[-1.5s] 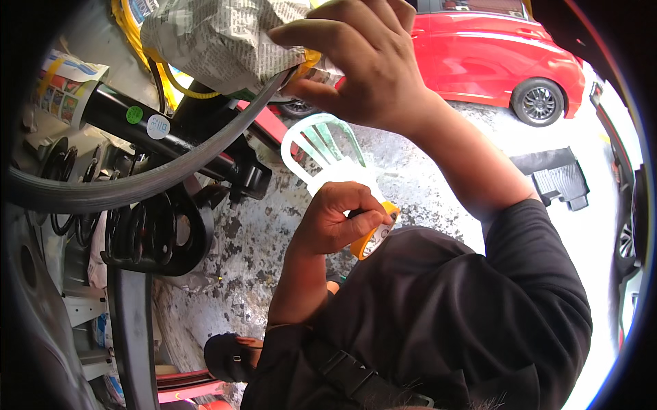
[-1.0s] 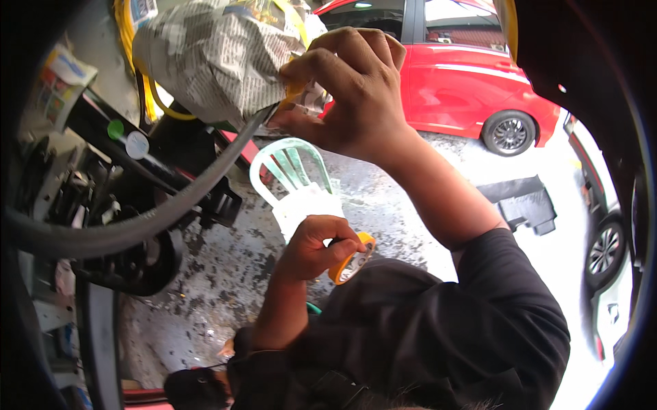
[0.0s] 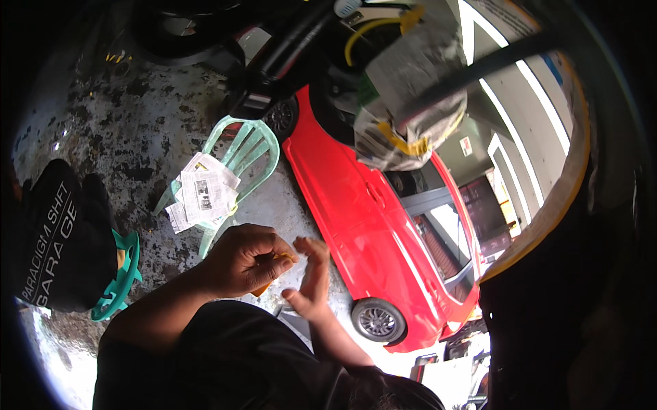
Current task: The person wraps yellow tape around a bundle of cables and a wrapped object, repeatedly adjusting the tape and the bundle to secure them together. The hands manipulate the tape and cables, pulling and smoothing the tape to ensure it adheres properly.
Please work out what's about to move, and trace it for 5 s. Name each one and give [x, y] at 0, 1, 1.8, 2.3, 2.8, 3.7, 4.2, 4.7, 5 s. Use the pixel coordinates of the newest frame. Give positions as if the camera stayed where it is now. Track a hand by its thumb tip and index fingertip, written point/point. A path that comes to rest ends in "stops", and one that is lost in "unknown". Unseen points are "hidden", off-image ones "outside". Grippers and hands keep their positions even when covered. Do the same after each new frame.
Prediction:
yellow masking tape roll: [267, 280] [268, 213] [308, 246] [290, 212] [270, 236] [273, 235] [270, 165] [374, 81] [371, 73]
left hand: [290, 264]/[288, 261] [277, 245]/[274, 174] [309, 189]/[309, 146] [283, 236]/[280, 228] [271, 261]/[266, 250] [269, 246]/[280, 221] [283, 158]/[283, 161] [382, 87]/[374, 79] [386, 52]/[389, 56]
right hand: [280, 295]/[305, 239] [250, 255]/[256, 234] [288, 268]/[293, 262] [274, 252]/[295, 235] [294, 251]/[300, 242] [303, 231]/[308, 230] [507, 201]/[513, 193] [428, 90]/[436, 8] [399, 44]/[394, 11]

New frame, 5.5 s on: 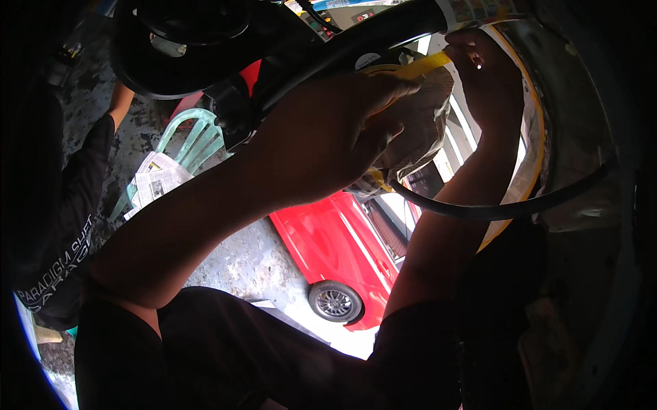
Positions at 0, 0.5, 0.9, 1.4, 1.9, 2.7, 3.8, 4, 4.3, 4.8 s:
yellow masking tape roll: [360, 129] [354, 148] hidden hidden hidden hidden hidden hidden hidden hidden
left hand: [387, 125]/[404, 86] [373, 167]/[385, 126] [373, 179]/[394, 130] [374, 173]/[402, 117] [372, 155]/[400, 102] [382, 157]/[405, 108] [400, 111]/[393, 102] [399, 117]/[396, 105] [391, 130]/[404, 111] [395, 106]/[400, 86]
right hand: [447, 44]/[449, 35] [445, 71]/[450, 58] [442, 84]/[471, 63] [441, 80]/[468, 78] [431, 75]/[445, 80] [418, 94]/[428, 53] [412, 87]/[417, 60] [411, 84]/[416, 57] [413, 85]/[422, 69] [403, 75]/[410, 60]

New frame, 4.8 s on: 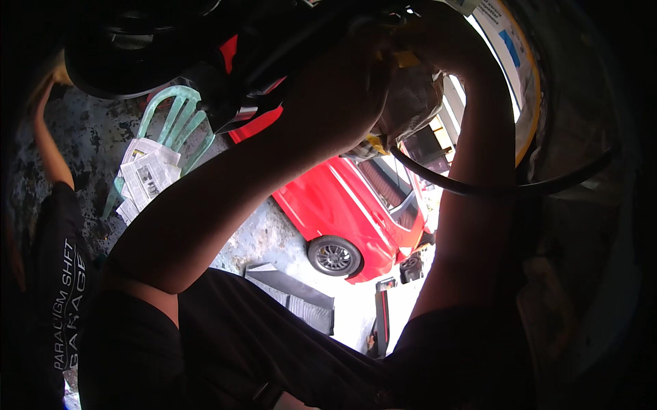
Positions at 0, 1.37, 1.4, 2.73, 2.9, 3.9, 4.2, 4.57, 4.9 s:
yellow masking tape roll: hidden [295, 134] [294, 133] [274, 201] [268, 207] [243, 213] [267, 226] [257, 182] [287, 131]
left hand: [386, 70]/[391, 49] [309, 141]/[312, 113] [308, 143]/[311, 114] [277, 208]/[284, 165] [272, 216]/[279, 177] [256, 222]/[257, 178] [269, 222]/[266, 216] [270, 171]/[255, 158] [341, 88]/[321, 50]
right hand: [392, 36]/[398, 19] [396, 27]/[396, 9] [397, 26]/[397, 12] [283, 207]/[288, 192] [282, 209]/[287, 202] [321, 183]/[323, 181] [299, 219]/[309, 206] [411, 174]/[422, 152] [462, 88]/[479, 64]

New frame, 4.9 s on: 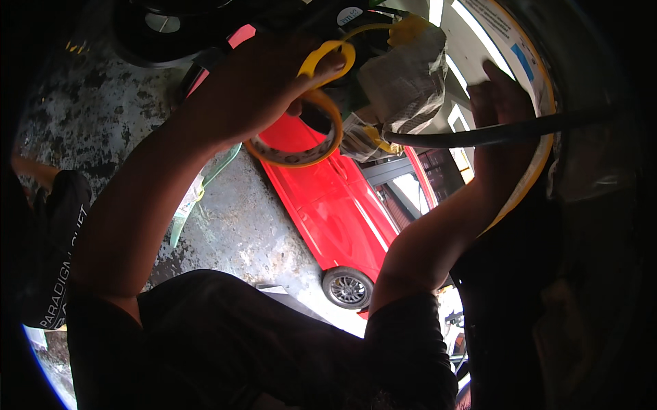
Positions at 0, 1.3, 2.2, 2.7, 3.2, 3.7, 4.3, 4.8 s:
yellow masking tape roll: [294, 128] hidden hidden [272, 125] [252, 105] [218, 24] hidden hidden
left hand: [344, 86]/[331, 57] [327, 83]/[346, 53] [319, 102]/[353, 74] [289, 148]/[308, 110] [277, 144]/[303, 124] [238, 64]/[269, 39] [263, 78]/[303, 52] [261, 70]/[292, 47]
right hand: [467, 92]/[482, 66] [413, 24]/[413, 14] [398, 23]/[402, 11] [424, 32]/[426, 18] [401, 34]/[408, 18] [418, 26]/[422, 17] [397, 29]/[411, 20] [408, 29]/[402, 24]

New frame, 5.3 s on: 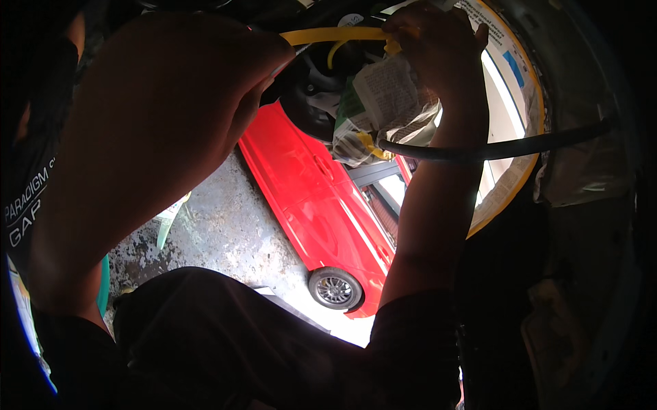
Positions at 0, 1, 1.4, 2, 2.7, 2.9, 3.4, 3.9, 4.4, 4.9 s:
yellow masking tape roll: hidden hidden [304, 46] [270, 106] [253, 157] [231, 184] [201, 230] [203, 235] [226, 247] [216, 265]
left hand: [268, 73]/[297, 47] [293, 59]/[302, 54] [314, 72]/[346, 58] [275, 136]/[299, 120] [271, 178]/[284, 143] [260, 194]/[269, 159] [222, 251]/[224, 239] [213, 267]/[216, 266] [191, 250]/[198, 253] [176, 207]/[186, 203]
right hand: [409, 31]/[401, 30] [402, 40]/[407, 34] [400, 36]/[407, 42] [416, 41]/[423, 29] [290, 225]/[314, 153] [297, 217]/[297, 147] [230, 198]/[240, 168] [232, 236]/[195, 235] [224, 264]/[219, 251] [215, 286]/[210, 268]

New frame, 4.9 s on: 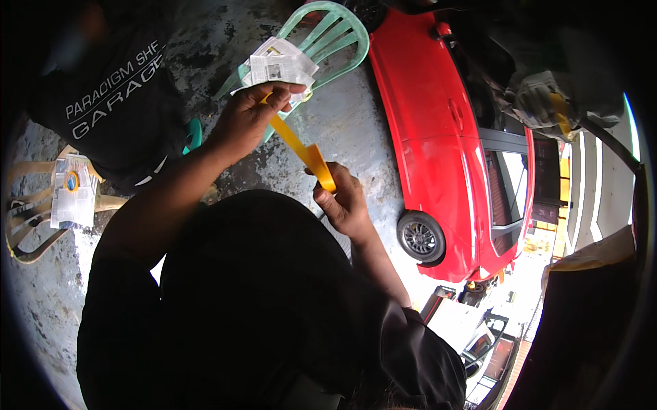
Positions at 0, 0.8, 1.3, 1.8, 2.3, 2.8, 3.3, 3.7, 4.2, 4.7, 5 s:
yellow masking tape roll: [321, 169] [403, 110] [468, 39] [454, 33] [399, 116] [361, 159] [361, 185] [335, 182] [305, 180] [308, 111] outside
short strip of yellow tape: hidden hidden hidden hidden hidden hidden hidden hidden [265, 195] [243, 170] [259, 178]
left hand: [288, 95]/[301, 93] [538, 26]/[567, 49] unknown
right hand: [313, 193]/[313, 171] [406, 128]/[402, 98] [468, 31]/[462, 29] [478, 32]/[477, 22] [395, 109]/[404, 98] [361, 167]/[359, 145] [364, 188]/[358, 171] [348, 196]/[349, 191] [300, 191]/[299, 189] [322, 138]/[323, 112] outside

